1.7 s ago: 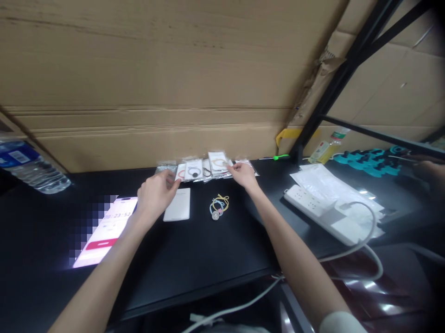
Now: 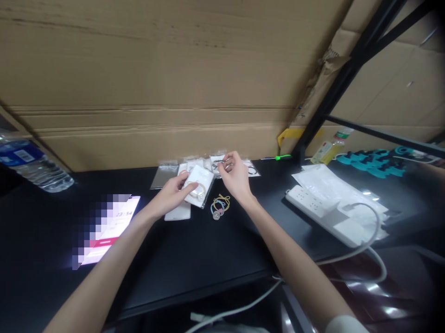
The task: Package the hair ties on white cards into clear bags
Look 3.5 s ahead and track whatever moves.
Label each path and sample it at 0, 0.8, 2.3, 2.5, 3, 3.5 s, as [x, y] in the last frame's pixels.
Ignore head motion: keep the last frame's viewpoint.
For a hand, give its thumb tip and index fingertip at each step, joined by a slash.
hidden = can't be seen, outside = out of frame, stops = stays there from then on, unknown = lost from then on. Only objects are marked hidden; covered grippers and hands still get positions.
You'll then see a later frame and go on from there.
white card with beige hair tie: [198, 186] [190, 177] [186, 165] [183, 164] [179, 171] [184, 170]
clear plastic bag: [199, 184] [191, 176] [186, 165] [183, 164] [171, 167] [157, 162]
left hand: [200, 183]/[202, 177] [192, 173]/[187, 169] [180, 160]/[181, 154] [178, 160]/[180, 152] [172, 160]/[173, 153] [164, 154]/[167, 150]
right hand: [220, 164]/[223, 162] [213, 172]/[208, 172] [207, 168]/[201, 166] [206, 170]/[200, 167] [199, 174]/[194, 173] [200, 174]/[197, 173]

